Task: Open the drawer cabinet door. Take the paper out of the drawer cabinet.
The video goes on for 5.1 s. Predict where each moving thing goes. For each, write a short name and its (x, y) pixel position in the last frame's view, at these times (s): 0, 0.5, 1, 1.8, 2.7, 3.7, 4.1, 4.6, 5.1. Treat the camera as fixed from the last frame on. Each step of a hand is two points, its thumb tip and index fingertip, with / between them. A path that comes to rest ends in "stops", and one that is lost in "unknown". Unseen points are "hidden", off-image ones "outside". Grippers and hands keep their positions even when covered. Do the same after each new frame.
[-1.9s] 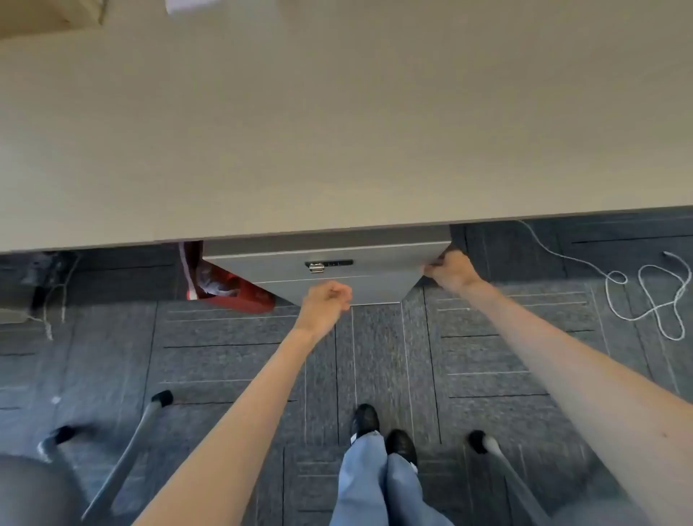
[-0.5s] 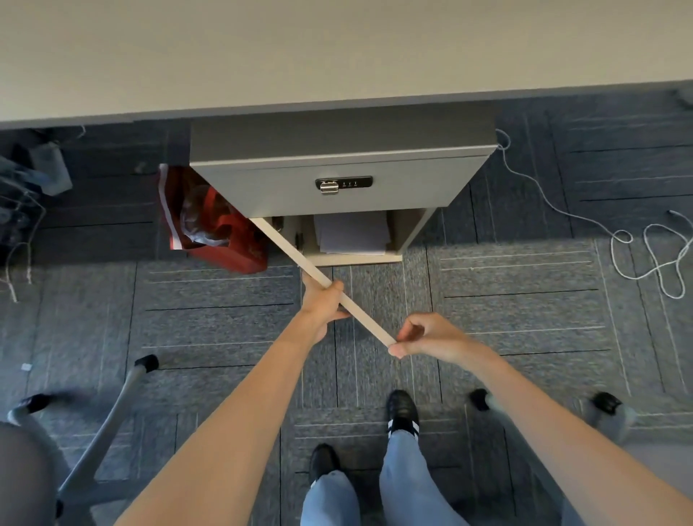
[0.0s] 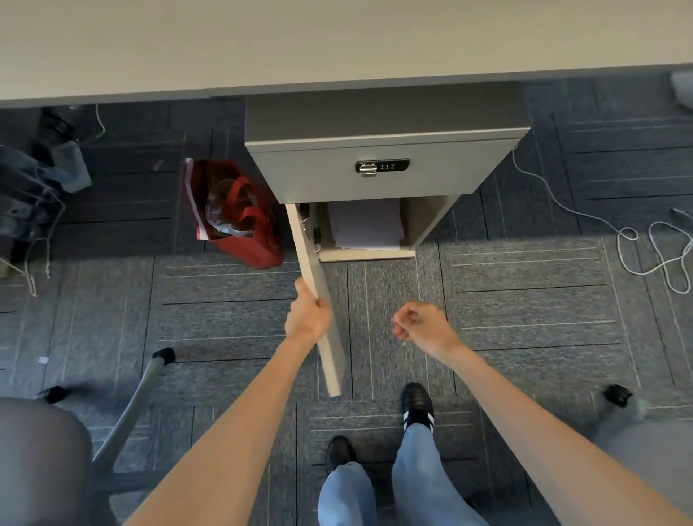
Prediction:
light wooden cabinet door: (322, 293) (304, 277) (225, 251) stops
stack of white paper: (366, 222) (366, 222) (366, 222) (365, 215) (365, 212) (358, 215) (357, 212) (369, 221) (387, 260)
left hand: (319, 299)/(306, 288) (283, 313)/(269, 278) (338, 277)/(348, 262) (341, 233)/(329, 226) (347, 221)/(339, 216) (331, 226)/(325, 219) (338, 226)/(329, 218) (346, 244)/(342, 243) (350, 280)/(346, 276)
right hand: (398, 319)/(394, 325) (380, 321)/(373, 330) (402, 288)/(393, 292) (386, 235)/(399, 218) (387, 229)/(394, 221) (380, 222)/(380, 222) (376, 218)/(376, 209) (399, 232)/(398, 228) (433, 275)/(429, 262)

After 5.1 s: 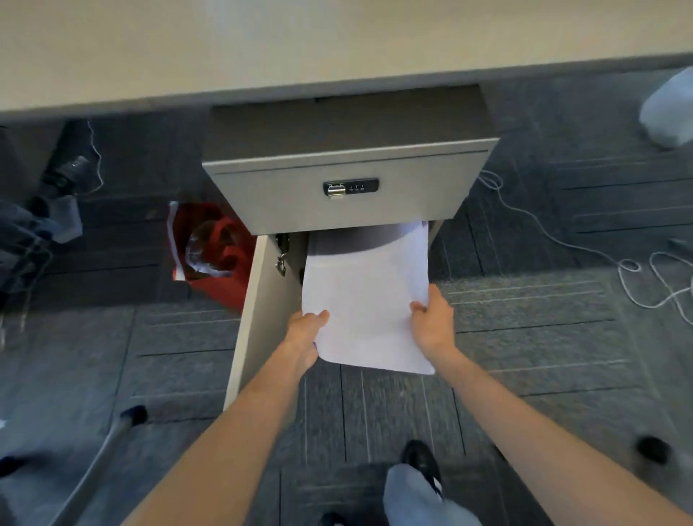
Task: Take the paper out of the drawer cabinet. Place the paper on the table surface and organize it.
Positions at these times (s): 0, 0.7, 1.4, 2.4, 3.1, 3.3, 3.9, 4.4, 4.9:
stack of white paper: (368, 293) (457, 328) hidden outside outside outside outside outside outside
left hand: (330, 319)/(327, 315) (316, 400)/(313, 345) unknown
right hand: (422, 309)/(417, 295) (689, 491)/(613, 382) unknown

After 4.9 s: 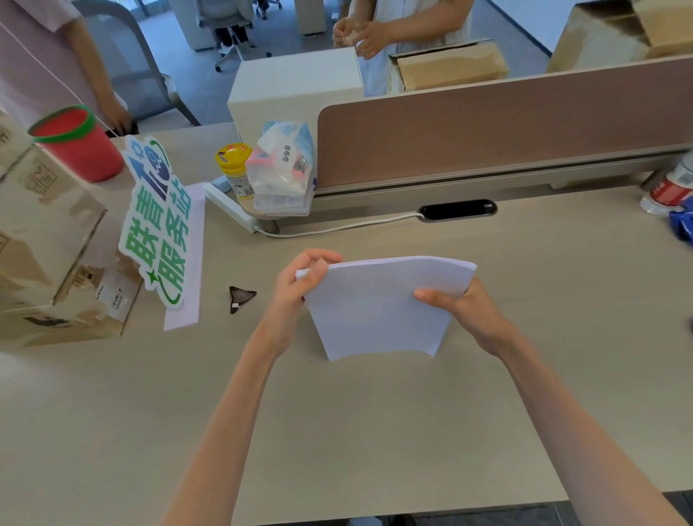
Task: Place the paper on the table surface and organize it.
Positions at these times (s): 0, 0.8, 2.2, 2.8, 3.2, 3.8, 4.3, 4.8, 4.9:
stack of white paper: (382, 306) (389, 308) (354, 319) (350, 316) stops
left hand: (328, 269)/(342, 266) (361, 308)/(362, 291) (313, 272)/(309, 278) (301, 277)/(295, 271) (297, 316)/(295, 307) (291, 351)/(298, 341) (317, 305)/(318, 284) (336, 301)/(335, 278) (334, 301)/(333, 279)
right hand: (418, 294)/(415, 275) (440, 250)/(438, 264) (388, 282)/(398, 287) (384, 280)/(388, 276) (393, 312)/(397, 306) (391, 346)/(401, 338) (374, 308)/(377, 290) (352, 294)/(357, 273) (352, 294)/(357, 273)

